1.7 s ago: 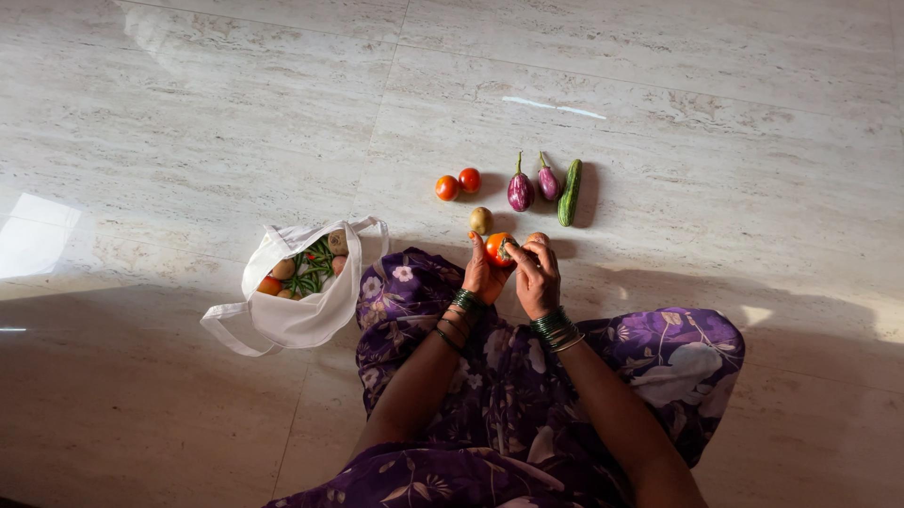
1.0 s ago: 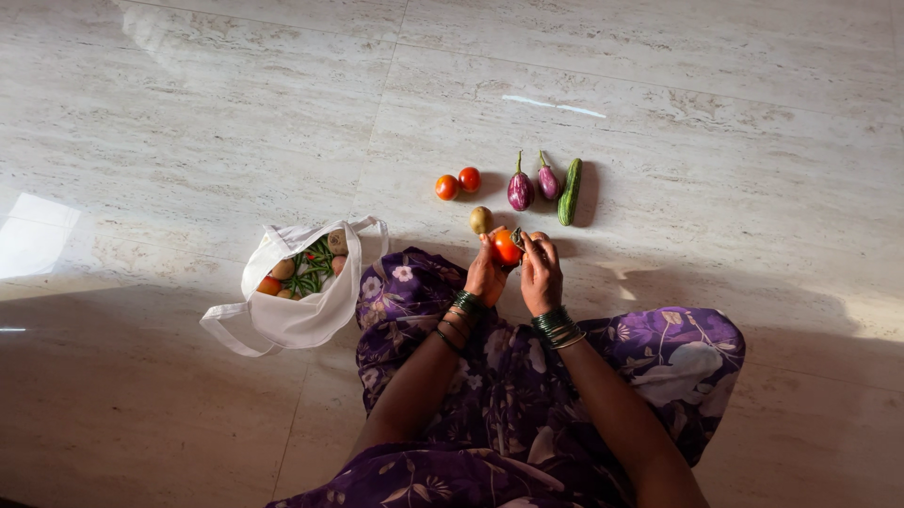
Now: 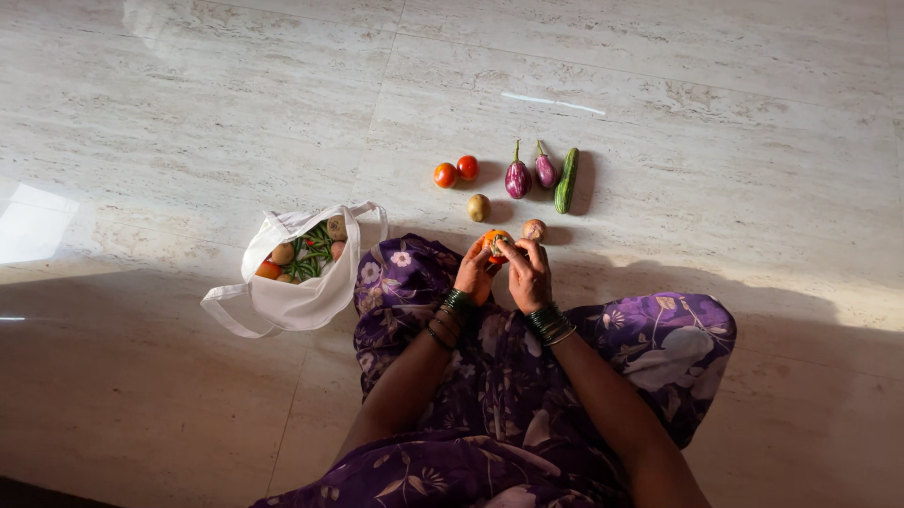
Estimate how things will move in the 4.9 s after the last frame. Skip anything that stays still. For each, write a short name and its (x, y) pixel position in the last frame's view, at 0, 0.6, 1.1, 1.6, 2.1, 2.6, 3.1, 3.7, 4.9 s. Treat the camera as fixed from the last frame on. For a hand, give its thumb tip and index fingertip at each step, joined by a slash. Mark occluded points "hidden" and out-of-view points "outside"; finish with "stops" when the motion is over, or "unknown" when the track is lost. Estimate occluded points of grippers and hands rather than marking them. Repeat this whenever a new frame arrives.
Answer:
red and yellow tomato: (496, 246) (499, 225) (503, 226) (508, 224) (500, 223) (498, 227) (496, 229) (495, 231) (502, 237)
small dark patterned cloth: (499, 246) (510, 215) (523, 223) (526, 218) (506, 213) (512, 219) stops
left hand: (486, 245)/(493, 233) (488, 227)/(490, 204) (495, 232)/(489, 216) (502, 234)/(491, 212) (492, 228)/(494, 213) (485, 226)/(496, 216) (478, 217)/(505, 220) (477, 216)/(503, 223) (487, 224)/(506, 229)
right hand: (515, 260)/(503, 241) (522, 234)/(515, 213) (529, 228)/(527, 211) (533, 221)/(528, 207) (520, 225)/(511, 207) (518, 231)/(519, 218) (512, 234)/(510, 219) (512, 234)/(507, 216) (522, 235)/(514, 216)

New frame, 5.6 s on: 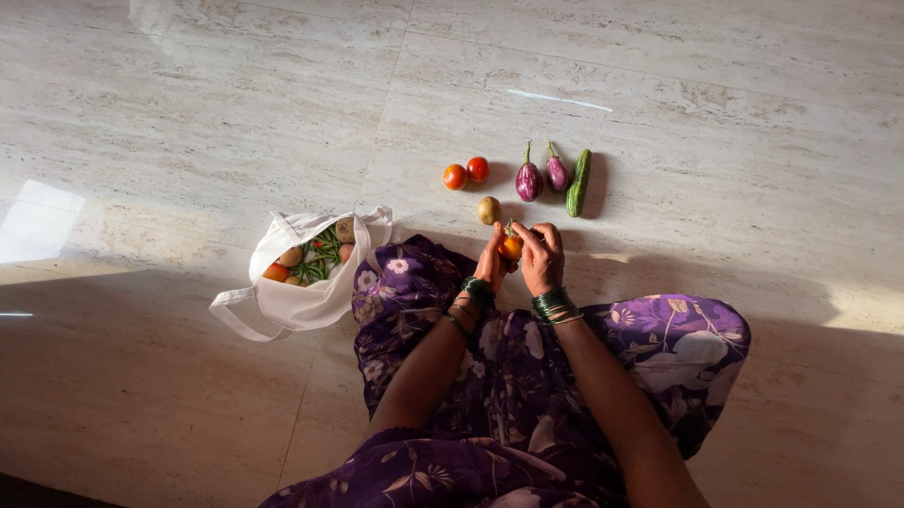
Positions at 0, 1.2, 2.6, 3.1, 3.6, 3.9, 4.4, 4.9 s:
red and yellow tomato: (511, 246) (497, 231) (503, 236) (503, 236) (501, 234) (508, 236) (501, 240) (495, 238)
small dark patterned cloth: (510, 230) (495, 240) (516, 229) (519, 229) (498, 240) (521, 228) (504, 231) (497, 236)
left hand: (496, 224)/(517, 239) (478, 223)/(502, 222) (484, 224)/(501, 218) (486, 226)/(497, 222) (482, 224)/(500, 218) (497, 228)/(508, 222) (488, 229)/(505, 227) (481, 226)/(499, 222)
right hand: (528, 241)/(516, 223) (511, 252)/(500, 232) (527, 241)/(522, 226) (529, 241)/(525, 227) (511, 252)/(502, 237) (527, 237)/(526, 222) (516, 247)/(511, 226) (512, 252)/(505, 232)

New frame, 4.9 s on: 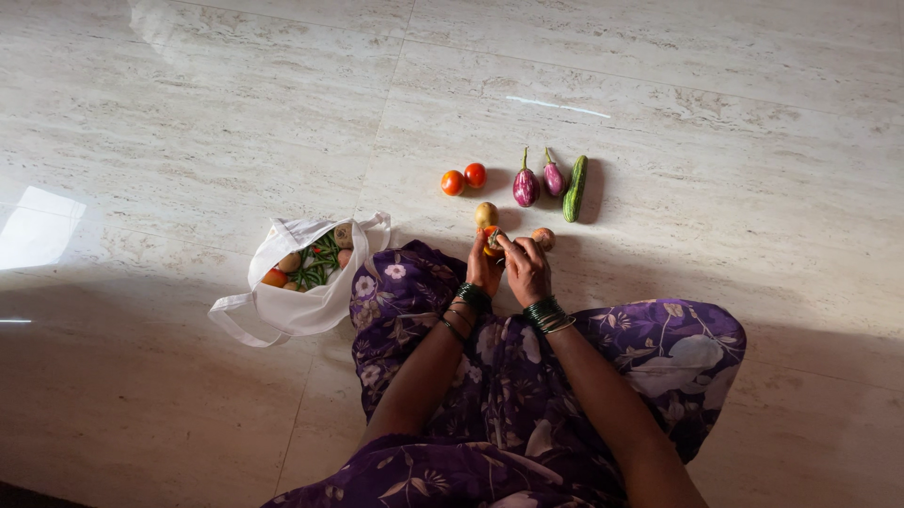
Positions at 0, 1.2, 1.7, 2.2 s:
small dark patterned cloth: (494, 240) (499, 240) (512, 237) (510, 236)
right hand: (510, 256)/(502, 235) (512, 255)/(505, 234) (523, 250)/(520, 232) (520, 246)/(515, 230)

